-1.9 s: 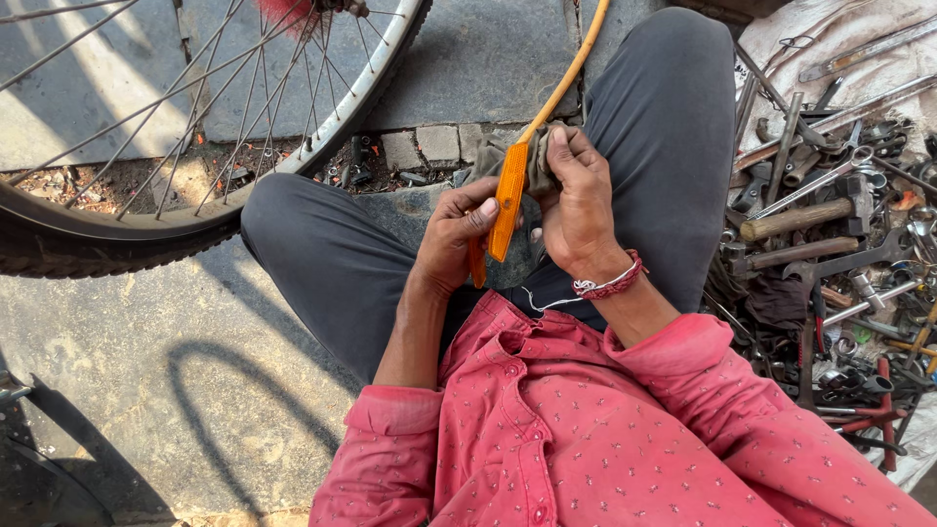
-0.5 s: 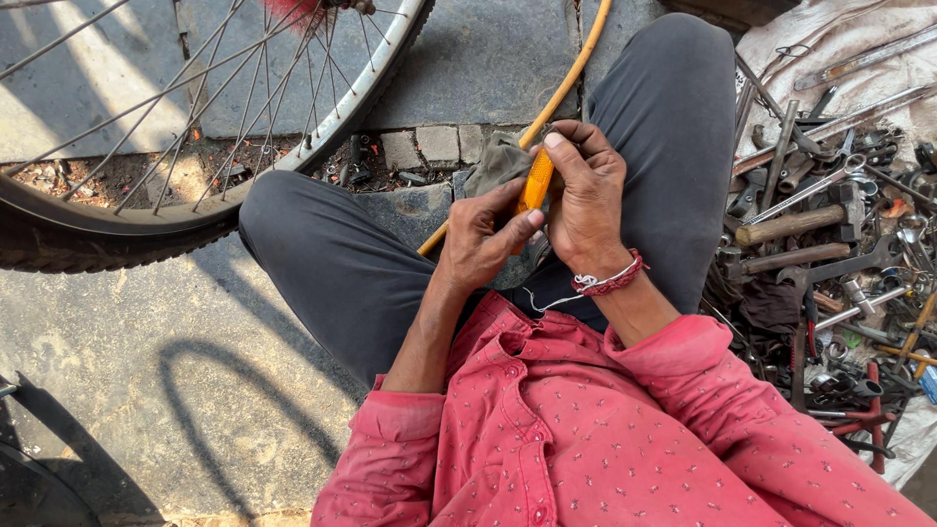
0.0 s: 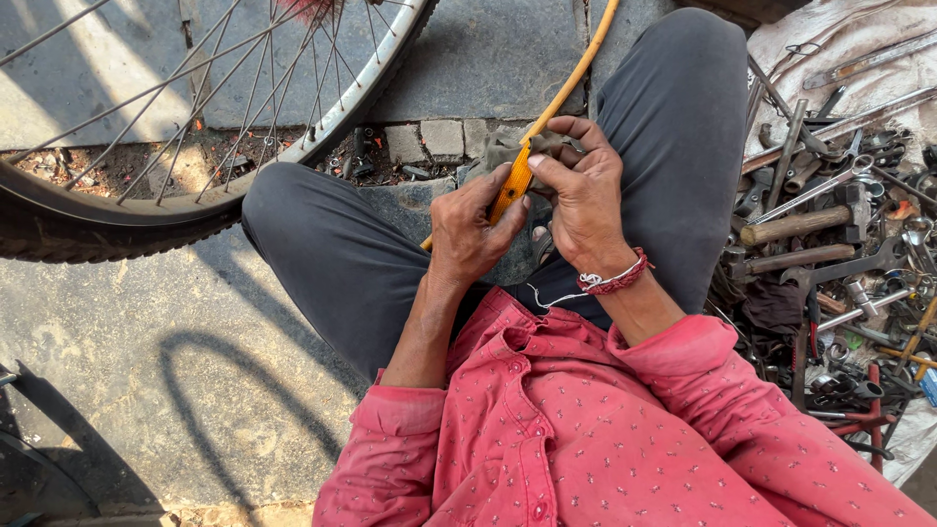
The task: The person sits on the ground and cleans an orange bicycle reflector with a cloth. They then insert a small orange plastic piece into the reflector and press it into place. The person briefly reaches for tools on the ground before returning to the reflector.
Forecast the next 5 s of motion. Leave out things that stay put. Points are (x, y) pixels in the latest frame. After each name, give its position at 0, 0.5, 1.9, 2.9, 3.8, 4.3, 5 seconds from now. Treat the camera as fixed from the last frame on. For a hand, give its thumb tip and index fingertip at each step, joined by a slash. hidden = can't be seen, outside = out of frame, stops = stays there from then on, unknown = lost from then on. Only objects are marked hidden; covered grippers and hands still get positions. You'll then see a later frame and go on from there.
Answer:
orange bicycle reflector: (512, 183) (511, 185) (513, 182) (495, 190) (488, 199) (495, 204) (500, 194)
grey-green cloth rag: (524, 151) (514, 152) (503, 158) (504, 160) (503, 163) (513, 170) (513, 159)
left hand: (525, 200)/(509, 162) (524, 201)/(507, 166) (516, 209)/(506, 178) (499, 209)/(488, 173) (496, 214)/(488, 179) (506, 219)/(503, 186) (513, 208)/(500, 169)
right hand: (537, 160)/(552, 129) (530, 165)/(564, 114) (546, 141)/(541, 140) (516, 169)/(521, 137) (515, 173)/(513, 134) (513, 164)/(529, 138) (520, 166)/(536, 131)

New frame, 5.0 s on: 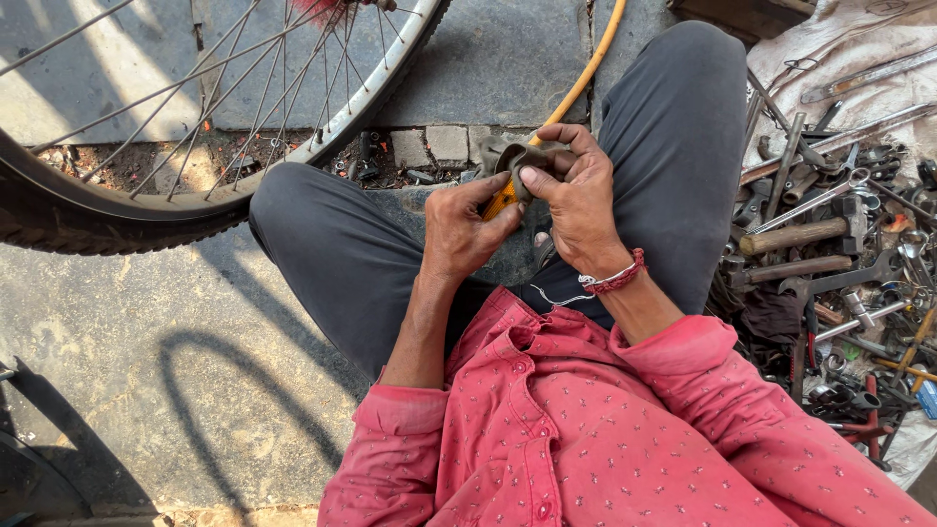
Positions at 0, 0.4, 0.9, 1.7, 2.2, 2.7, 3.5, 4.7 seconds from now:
orange bicycle reflector: (505, 196) (518, 196) (514, 176) (487, 175) (455, 178) (458, 174) (451, 174) (462, 179)
orange plastic reflector piece: hidden hidden hidden (470, 252) (458, 239) (453, 235) (454, 236) (466, 241)
grey-green cloth rag: (518, 162) (523, 163) (520, 154) (522, 157) (507, 169) (506, 171) (498, 185) (501, 201)
left hand: (518, 210)/(506, 172) (527, 211)/(515, 174) (517, 198)/(501, 166) (507, 187)/(486, 169) (451, 162)/(435, 152) (451, 161)/(425, 155) (452, 166)/(426, 161) (474, 172)/(449, 164)
right hand: (524, 169)/(541, 135) (554, 132)/(544, 134) (547, 144)/(536, 141) (539, 147)/(534, 150) (513, 170)/(527, 147) (512, 164)/(518, 154) (498, 183)/(500, 168) (503, 174)/(501, 187)

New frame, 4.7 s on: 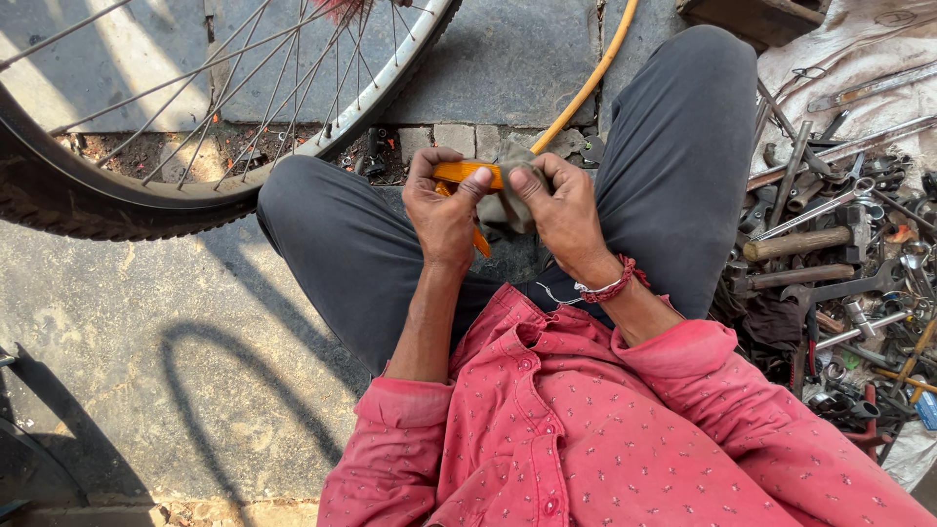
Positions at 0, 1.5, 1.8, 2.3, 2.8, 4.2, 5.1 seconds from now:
orange plastic reflector piece: (476, 237) (470, 235) (469, 235) (474, 237) (471, 246) hidden (499, 243)
left hand: (487, 168)/(462, 159) (481, 163)/(458, 145) (475, 161)/(456, 148) (482, 164)/(464, 152) (489, 171)/(470, 151) (455, 162)/(473, 161) (443, 151)/(485, 144)
right hand: (516, 171)/(513, 184) (517, 177)/(511, 162) (519, 163)/(519, 195) (517, 179)/(513, 188) (511, 181)/(508, 178) (474, 218)/(484, 218) (506, 169)/(508, 173)

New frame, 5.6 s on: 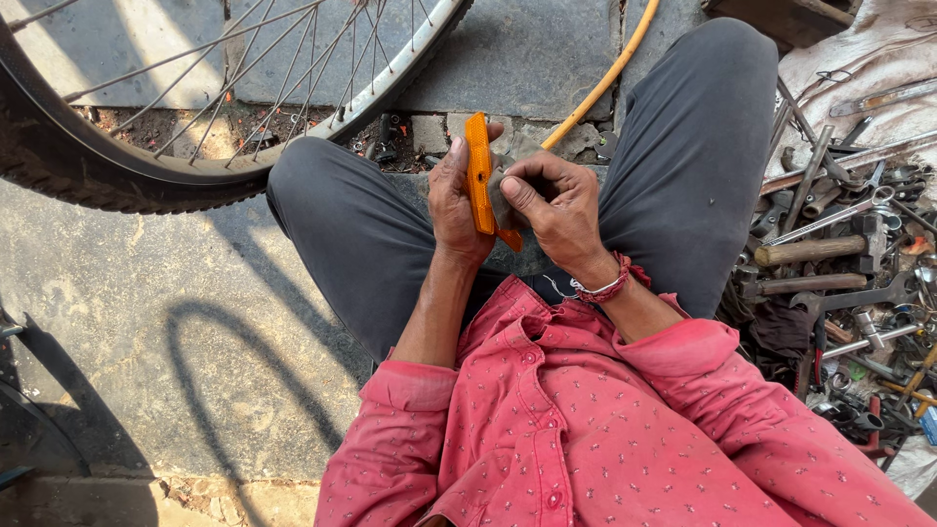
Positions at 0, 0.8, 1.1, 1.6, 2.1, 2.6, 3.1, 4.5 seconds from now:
orange bicycle reflector: (480, 176) (488, 178) (495, 182) (492, 191) (523, 172) (516, 218) (548, 237) (525, 223)
orange plastic reflector piece: (509, 237) (499, 242) (493, 249) (491, 256) hidden hidden hidden hidden
grey-green cloth rag: (511, 196) (513, 196) (521, 193) (510, 214) (521, 240) (534, 177) (545, 305) (543, 234)
left hand: (452, 143)/(493, 129) (472, 140)/(507, 137) (488, 147)/(517, 147) (490, 153)/(516, 158) (523, 182)/(520, 159) (514, 190)/(525, 220) (551, 254)/(546, 205) (519, 206)/(542, 207)
right hand: (505, 180)/(505, 183) (504, 185)/(499, 175) (507, 185)/(505, 170) (512, 208)/(499, 195) (518, 199)/(516, 198) (529, 249)/(525, 245) (534, 259)/(530, 246) (539, 260)/(531, 251)

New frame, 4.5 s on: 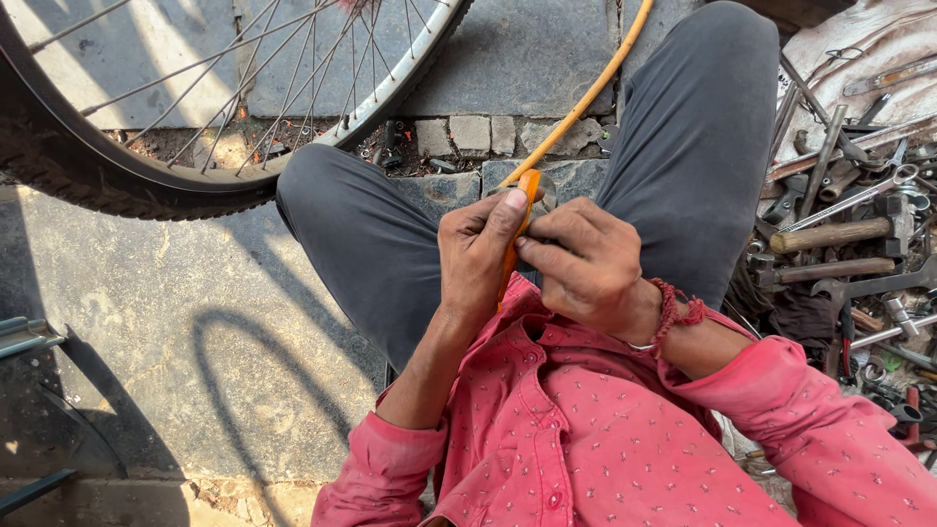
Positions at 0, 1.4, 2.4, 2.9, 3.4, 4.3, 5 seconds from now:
orange bicycle reflector: (520, 212) (530, 235) (467, 227) (475, 251) (484, 242) (498, 230) (512, 249)
orange plastic reflector piece: hidden hidden (494, 270) (507, 280) (508, 273) (514, 284) (505, 301)
grey-green cloth rag: (537, 222) (542, 243) (519, 254) (527, 258) (529, 251) (532, 250) (543, 221)
left hand: (514, 196)/(538, 197) (527, 221)/(535, 250) (432, 182)/(490, 180) (439, 216)/(508, 216) (476, 227)/(488, 206) (483, 185)/(508, 169) (515, 201)/(534, 199)
right hand: (535, 249)/(525, 240) (547, 279)/(560, 296) (543, 246)/(569, 241) (539, 267)/(527, 241) (539, 246)/(534, 233) (538, 243)/(536, 230) (545, 262)/(530, 260)

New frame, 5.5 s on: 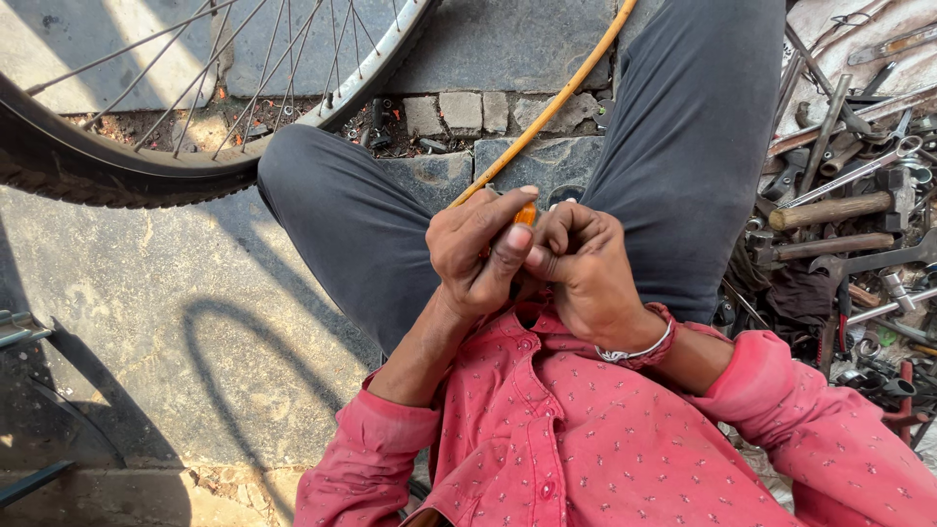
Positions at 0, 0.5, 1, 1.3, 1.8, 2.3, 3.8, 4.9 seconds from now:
orange bicycle reflector: (523, 222) (528, 247) (516, 249) (479, 235) (471, 223) (458, 203) (472, 213) (501, 215)
orange plastic reflector piece: (504, 292) (509, 297) (514, 302) (509, 277) (507, 269) (490, 248) (502, 245) hidden
grey-green cloth rag: (542, 207) (546, 210) (550, 214) (533, 237) (531, 202) (515, 238) (525, 224) (524, 214)
left hand: (527, 227)/(527, 188) (534, 204)/(549, 198) (524, 194)/(547, 200) (465, 168)/(504, 167) (449, 154)/(496, 155) (428, 152)/(465, 147) (429, 160)/(478, 144) (488, 180)/(508, 160)
right hand: (525, 254)/(568, 252) (536, 256)/(565, 276) (520, 256)/(552, 273) (547, 250)/(575, 248) (551, 178)/(549, 176) (518, 239)/(517, 217) (527, 232)/(536, 222) (535, 205)/(530, 207)

